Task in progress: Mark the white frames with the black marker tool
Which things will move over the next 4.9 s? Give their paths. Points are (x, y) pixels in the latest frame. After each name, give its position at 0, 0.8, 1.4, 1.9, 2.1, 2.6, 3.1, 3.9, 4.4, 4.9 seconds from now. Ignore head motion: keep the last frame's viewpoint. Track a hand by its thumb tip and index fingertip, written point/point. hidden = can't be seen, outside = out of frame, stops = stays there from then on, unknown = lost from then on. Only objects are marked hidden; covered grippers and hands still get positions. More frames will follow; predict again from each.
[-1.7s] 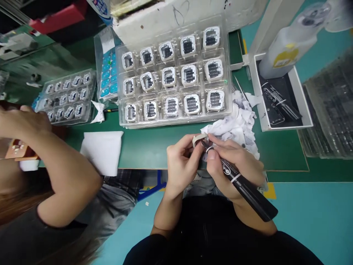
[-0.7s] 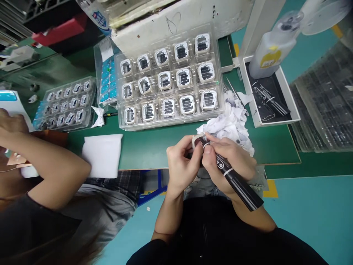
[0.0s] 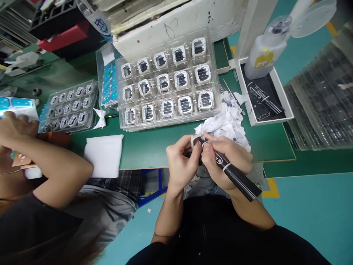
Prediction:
black marker tool: (231, 171) (232, 171) (234, 173) (232, 172) (233, 172) (232, 172) (230, 171) (232, 173) (232, 174) (235, 183)
right hand: (207, 146)/(205, 147) (207, 147)/(208, 150) (207, 147)/(208, 150) (207, 146)/(207, 149) (206, 146)/(207, 149) (206, 146)/(207, 149) (206, 146)/(206, 149) (207, 148)/(206, 151) (207, 149)/(206, 153) (207, 154)/(206, 160)

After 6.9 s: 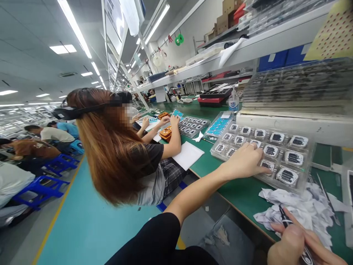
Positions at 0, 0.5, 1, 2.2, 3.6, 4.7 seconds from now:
black marker tool: hidden hidden (299, 257) (295, 252) (290, 249) (291, 250)
white square frame: hidden (249, 176) (257, 195) (261, 203) stops
left hand: (273, 173)/(262, 159) (262, 181)/(250, 172) (268, 198)/(263, 199) (267, 205)/(264, 208) (267, 205)/(263, 210) (267, 205)/(261, 210)

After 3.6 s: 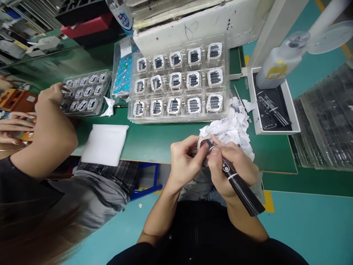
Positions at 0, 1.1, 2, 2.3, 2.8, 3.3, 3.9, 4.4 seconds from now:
black marker tool: (234, 179) (235, 180) (235, 183) (238, 186) (241, 182) (237, 183) stops
left hand: (209, 144)/(207, 150) (209, 144)/(206, 151) (215, 149)/(207, 149) (213, 150)/(206, 146) (214, 148)/(208, 145) (214, 148)/(210, 145) (210, 146)/(211, 146) (210, 147)/(211, 145)
right hand: (212, 149)/(213, 153) (213, 150)/(213, 152) (210, 152)/(212, 155) (212, 157)/(213, 158) (213, 153)/(214, 154) (213, 152)/(213, 152) (213, 150)/(214, 153) (213, 153)/(213, 154)

